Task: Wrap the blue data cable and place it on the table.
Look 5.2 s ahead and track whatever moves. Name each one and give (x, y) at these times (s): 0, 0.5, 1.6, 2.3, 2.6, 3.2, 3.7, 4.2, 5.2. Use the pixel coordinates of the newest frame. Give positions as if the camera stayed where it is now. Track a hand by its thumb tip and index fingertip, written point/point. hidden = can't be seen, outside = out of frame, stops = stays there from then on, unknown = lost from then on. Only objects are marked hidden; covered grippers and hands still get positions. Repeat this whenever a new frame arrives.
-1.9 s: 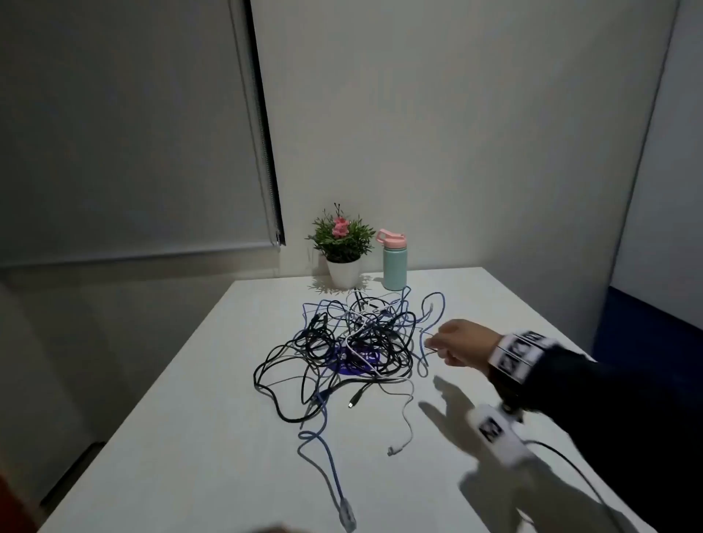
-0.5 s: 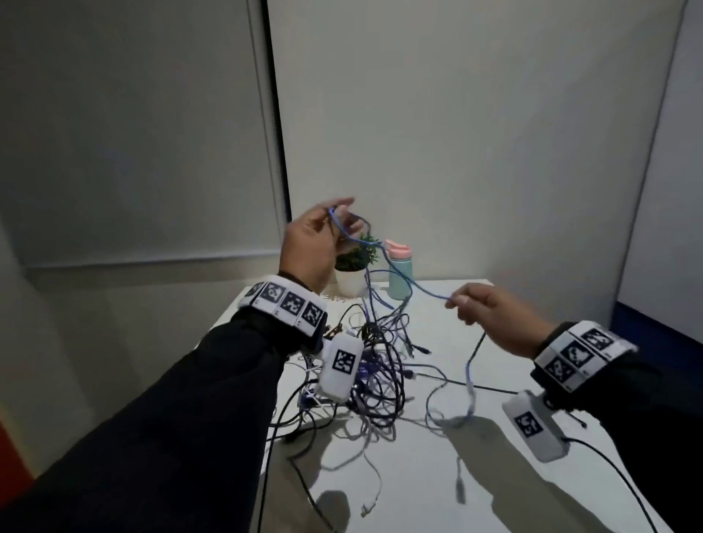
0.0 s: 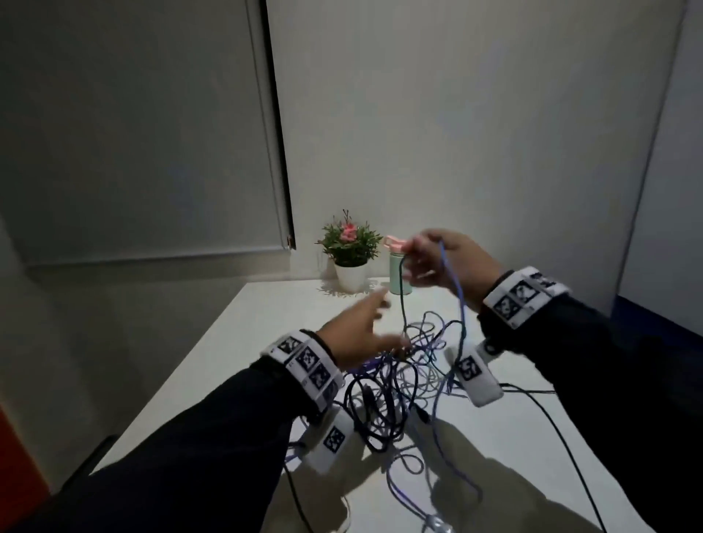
blue data cable: (448, 264) (483, 126) (416, 271) (390, 276) (400, 280) (441, 295) (404, 298) (424, 281) (436, 343)
tangle of black and mixed cables: (384, 393) (367, 352) (393, 392) stops
left hand: (411, 339)/(392, 285) (359, 330)/(347, 333) (335, 228)/(349, 235) (392, 282)/(385, 275) (357, 275)/(355, 237) (360, 300)/(366, 295) (400, 313)/(382, 325) (397, 319)/(377, 340) (382, 301)/(386, 323)
right hand: (413, 238)/(406, 253) (491, 123)/(467, 119) (479, 235)/(464, 236) (394, 261)/(401, 277) (422, 276)/(424, 288) (476, 282)/(479, 293) (412, 295)/(410, 303) (449, 265)/(429, 266) (438, 297)/(435, 260)

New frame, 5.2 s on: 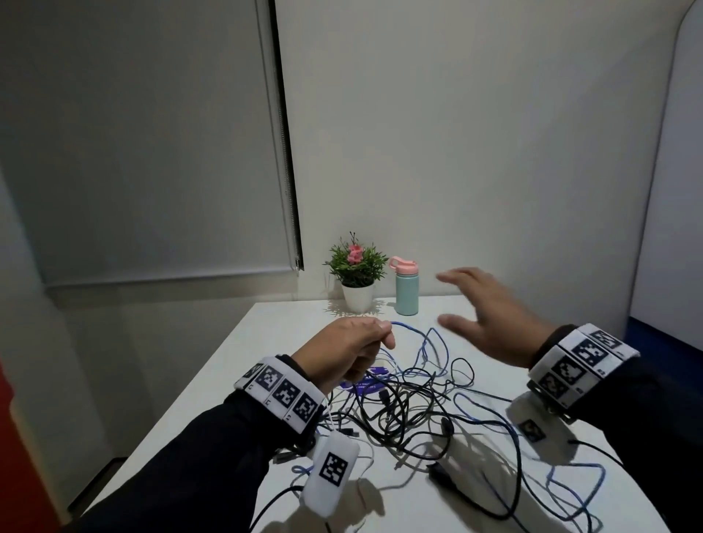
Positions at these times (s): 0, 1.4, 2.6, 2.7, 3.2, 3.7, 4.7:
blue data cable: (437, 363) (374, 333) (396, 279) (393, 280) (375, 295) (356, 289) (360, 319)
left hand: (384, 321)/(388, 343) (366, 268)/(390, 264) (379, 292)/(413, 322) (375, 272)/(409, 291) (363, 288)/(381, 304) (332, 259)/(351, 265) (344, 291)/(349, 310)
right hand: (439, 317)/(435, 281) (379, 360)/(392, 366) (417, 250)/(419, 267) (408, 278)/(409, 301) (404, 271)/(410, 281) (411, 332)/(406, 341) (437, 308)/(438, 322)

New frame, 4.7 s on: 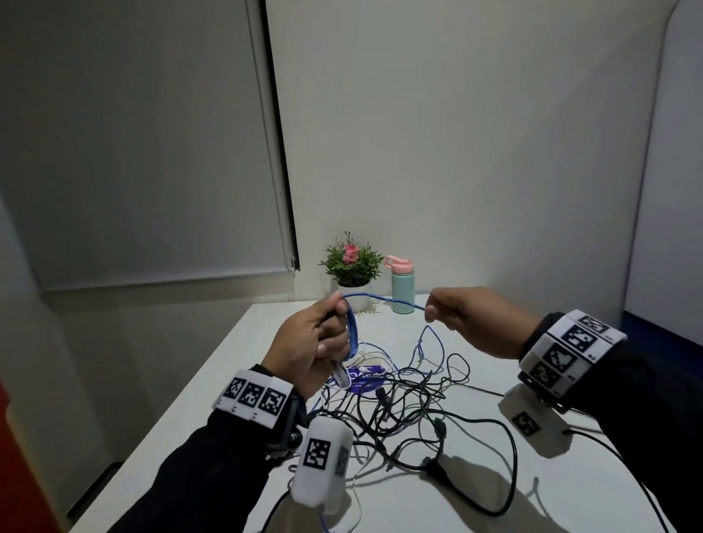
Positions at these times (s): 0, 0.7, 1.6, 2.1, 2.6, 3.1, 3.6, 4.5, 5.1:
blue data cable: (354, 319) (362, 317) (394, 335) (393, 337) (389, 362) (372, 334) (389, 355) (396, 338) (397, 329)
left hand: (337, 291)/(342, 309) (350, 294)/(357, 308) (395, 296)/(400, 350) (381, 276)/(391, 336) (394, 353)/(396, 358) (352, 313)/(367, 330) (377, 327)/(385, 353) (390, 326)/(387, 335) (379, 316)/(392, 327)
right hand: (431, 306)/(431, 320) (394, 340)/(384, 328) (396, 339)/(404, 314) (395, 331)/(394, 318) (396, 337)/(388, 336) (452, 395)/(430, 359) (422, 328)/(414, 331) (404, 318)/(406, 321) (395, 345)/(398, 344)

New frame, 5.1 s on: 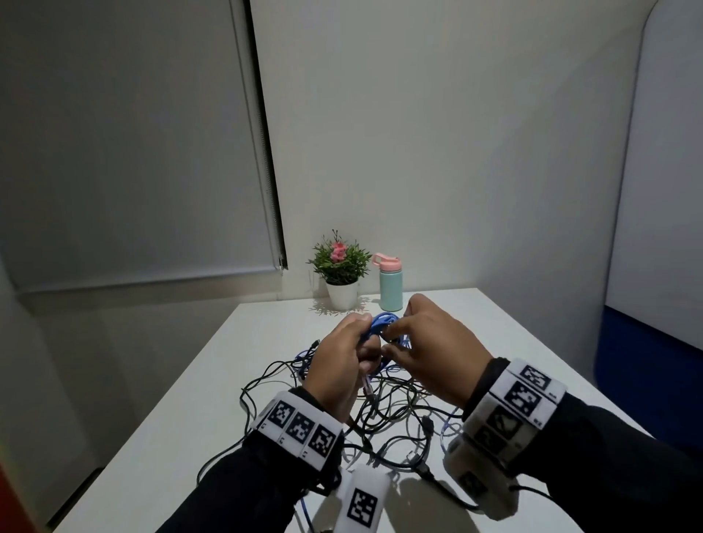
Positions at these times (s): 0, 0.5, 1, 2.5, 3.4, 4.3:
blue data cable: (382, 327) (381, 331) (356, 309) (376, 350) (388, 354) (379, 320)
left hand: (365, 315)/(377, 325) (369, 315)/(375, 326) (344, 297)/(347, 310) (372, 314)/(387, 321) (377, 338)/(377, 359) (370, 325)/(374, 326)
right hand: (380, 343)/(384, 342) (390, 322)/(410, 344) (420, 317)/(445, 327) (387, 334)/(373, 320) (409, 300)/(405, 305) (387, 343)/(374, 343)

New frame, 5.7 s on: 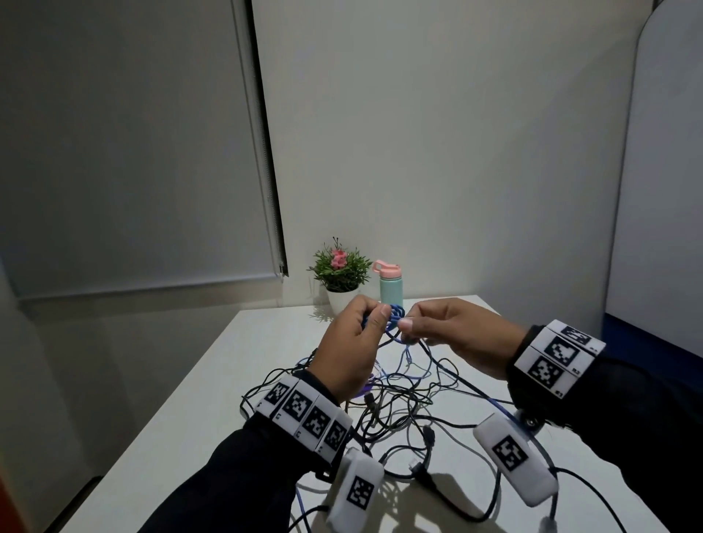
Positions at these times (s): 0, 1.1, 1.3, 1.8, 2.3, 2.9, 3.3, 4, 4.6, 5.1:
blue data cable: (394, 319) (371, 311) (377, 319) (352, 320) (338, 325) (389, 327) (391, 390) (399, 356) (409, 370) (412, 352)
left hand: (384, 304)/(387, 321) (359, 300)/(360, 311) (362, 307)/(363, 318) (333, 293)/(335, 303) (321, 296)/(335, 312) (375, 314)/(389, 324) (399, 337)/(428, 369) (376, 327)/(395, 319) (391, 339)/(406, 325) (406, 356)/(411, 325)
right hand: (395, 325)/(408, 339) (393, 323)/(405, 326) (393, 312)/(403, 321) (405, 328)/(426, 337) (436, 281)/(475, 292) (387, 335)/(382, 326) (403, 363)/(384, 357) (410, 320)/(395, 323) (402, 342)/(411, 346) (423, 334)/(405, 333)

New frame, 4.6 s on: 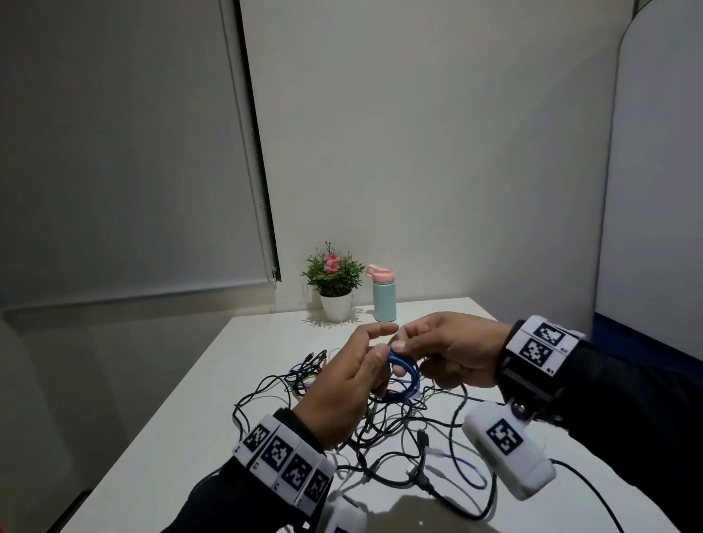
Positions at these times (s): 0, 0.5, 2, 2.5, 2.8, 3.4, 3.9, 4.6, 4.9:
blue data cable: (401, 376) (404, 357) (370, 348) (360, 351) (344, 355) (397, 364) (375, 345) stops
left hand: (383, 345)/(397, 331) (397, 361)/(402, 330) (362, 334)/(365, 335) (353, 339)/(355, 342) (334, 345)/(337, 345) (395, 360)/(393, 338) (375, 345)/(376, 348) (371, 324)/(371, 348) (363, 340)/(368, 348)
right hand: (394, 347)/(403, 351) (414, 339)/(396, 338) (392, 331)/(402, 344) (397, 312)/(434, 328) (418, 310)/(430, 327) (398, 358)/(417, 369) (374, 367)/(385, 371) (375, 346)/(382, 364) (376, 346)/(374, 369)

